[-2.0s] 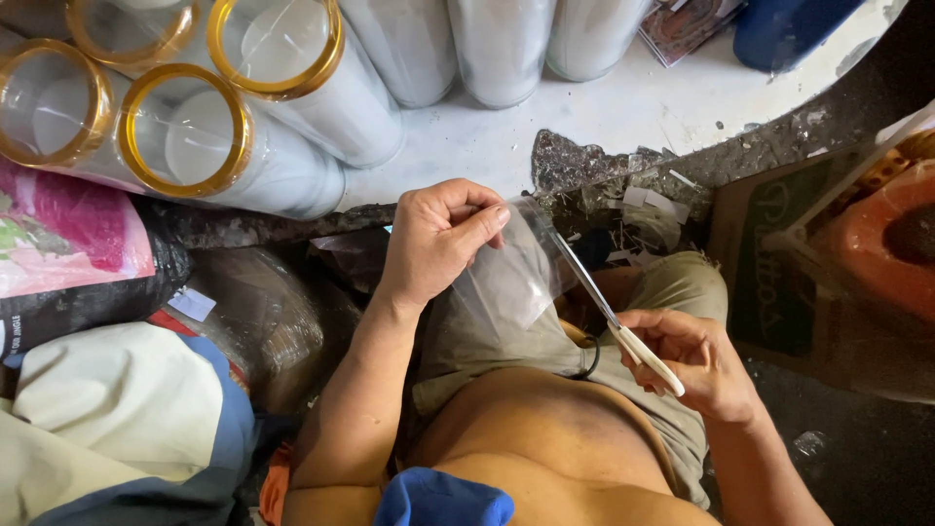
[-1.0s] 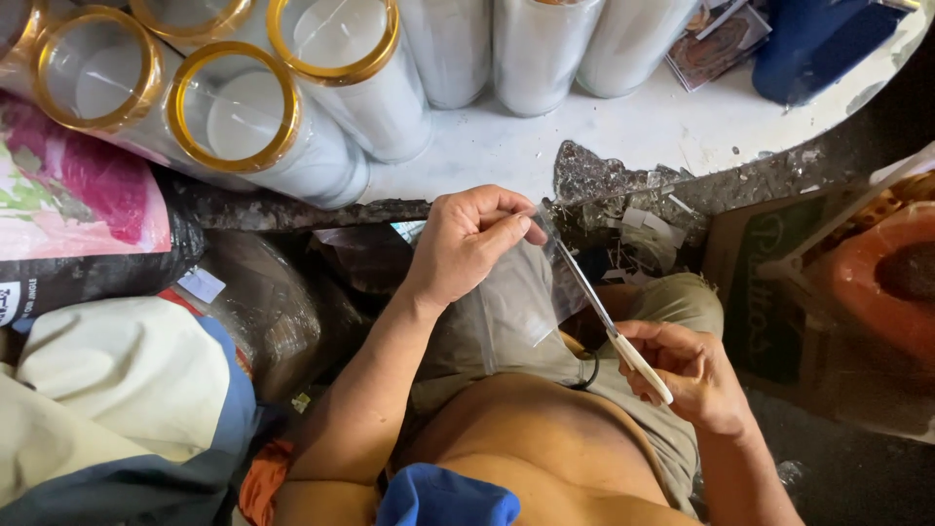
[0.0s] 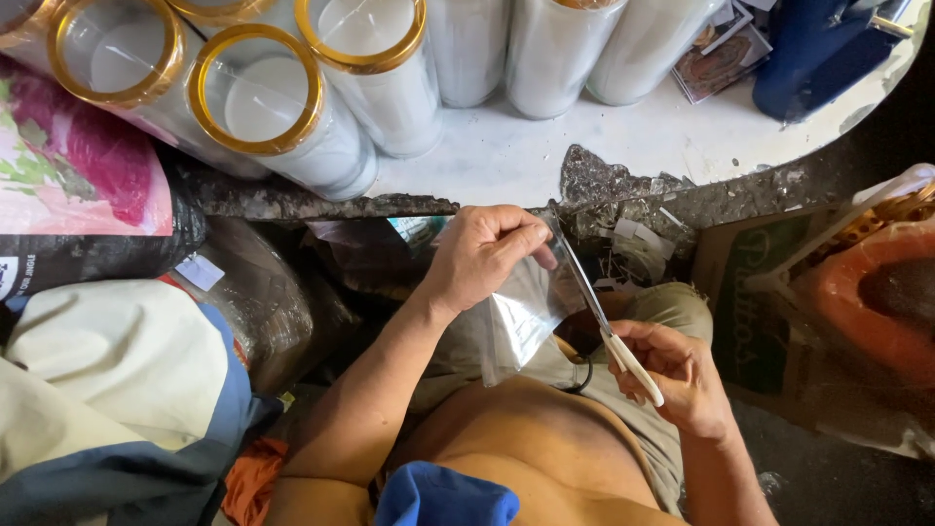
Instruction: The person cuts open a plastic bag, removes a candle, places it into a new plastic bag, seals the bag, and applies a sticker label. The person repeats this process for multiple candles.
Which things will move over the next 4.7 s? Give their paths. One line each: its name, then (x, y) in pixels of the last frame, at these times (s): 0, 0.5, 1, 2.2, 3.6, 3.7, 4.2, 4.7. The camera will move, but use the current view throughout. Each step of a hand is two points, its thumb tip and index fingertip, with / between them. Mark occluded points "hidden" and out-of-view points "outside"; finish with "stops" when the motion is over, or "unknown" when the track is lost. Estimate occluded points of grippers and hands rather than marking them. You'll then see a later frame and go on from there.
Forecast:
white-handled scissors: (606, 332) (604, 329) (607, 323) (631, 265) (604, 291) (637, 266) (638, 320) (636, 324)
clear plastic bag: (523, 314) (516, 320) (526, 324) (547, 337) (575, 250) (601, 290) (586, 264) (610, 240)
left hand: (547, 231)/(556, 245) (554, 245)/(549, 273) (565, 253)/(540, 288) (596, 274)/(605, 285) (570, 310)/(569, 308) (566, 297)/(569, 290) (573, 242)/(564, 257) (606, 245)/(588, 262)
right hand: (624, 374)/(607, 330) (617, 366)/(607, 327) (618, 367)/(604, 321) (604, 323)/(646, 240) (602, 307)/(618, 258) (631, 292)/(648, 237) (667, 365)/(603, 313) (684, 345)/(603, 322)

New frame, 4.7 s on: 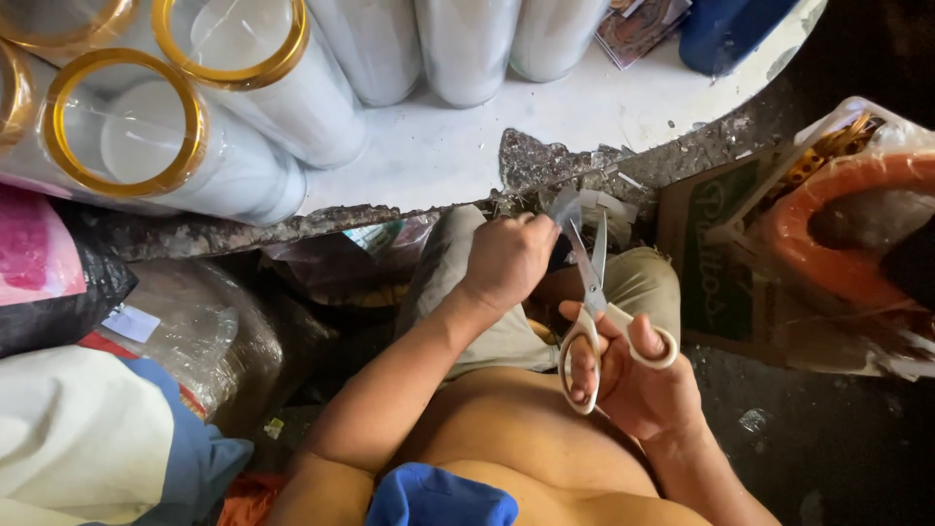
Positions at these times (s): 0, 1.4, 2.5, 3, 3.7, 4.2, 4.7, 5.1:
white-handled scissors: (596, 304) (622, 74) (649, 68) stops
clear plastic bag: (561, 222) (522, 275) (584, 170) (569, 165) (567, 168) (569, 176) stops
left hand: (558, 228)/(543, 248) (497, 278)/(499, 279) (641, 131)/(653, 127) (636, 128)/(644, 121) (636, 126)/(651, 116) (639, 131)/(648, 128) (635, 128)/(628, 135) (641, 135)/(643, 135)
right hand: (642, 321)/(563, 308) (628, 96)/(629, 101) (724, 130)/(740, 115) outside outside outside outside outside

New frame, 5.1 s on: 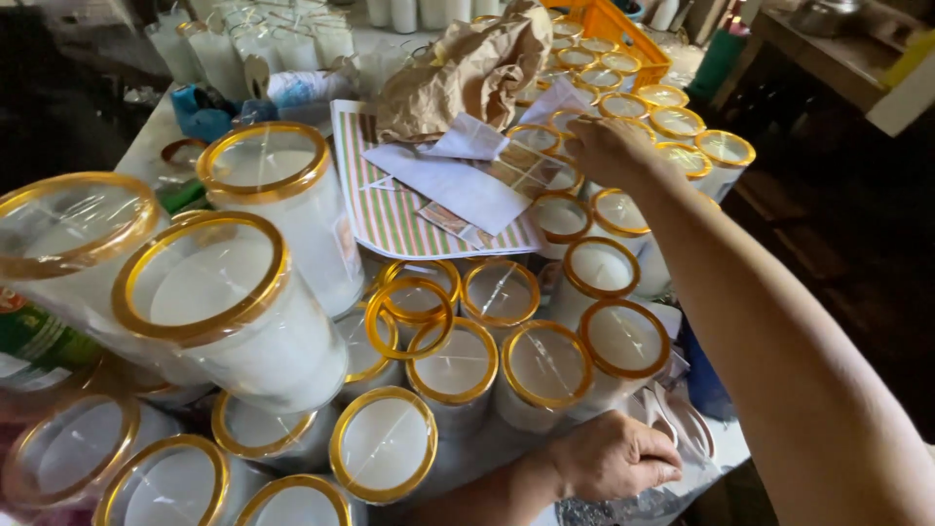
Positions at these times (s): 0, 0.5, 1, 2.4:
left hand: (679, 477)/(679, 473) (675, 472)/(677, 470) (671, 469)/(670, 470) (684, 451)/(677, 455)
right hand: (571, 141)/(580, 147) (570, 145)/(578, 154) (563, 133)/(602, 149) (497, 250)/(466, 179)

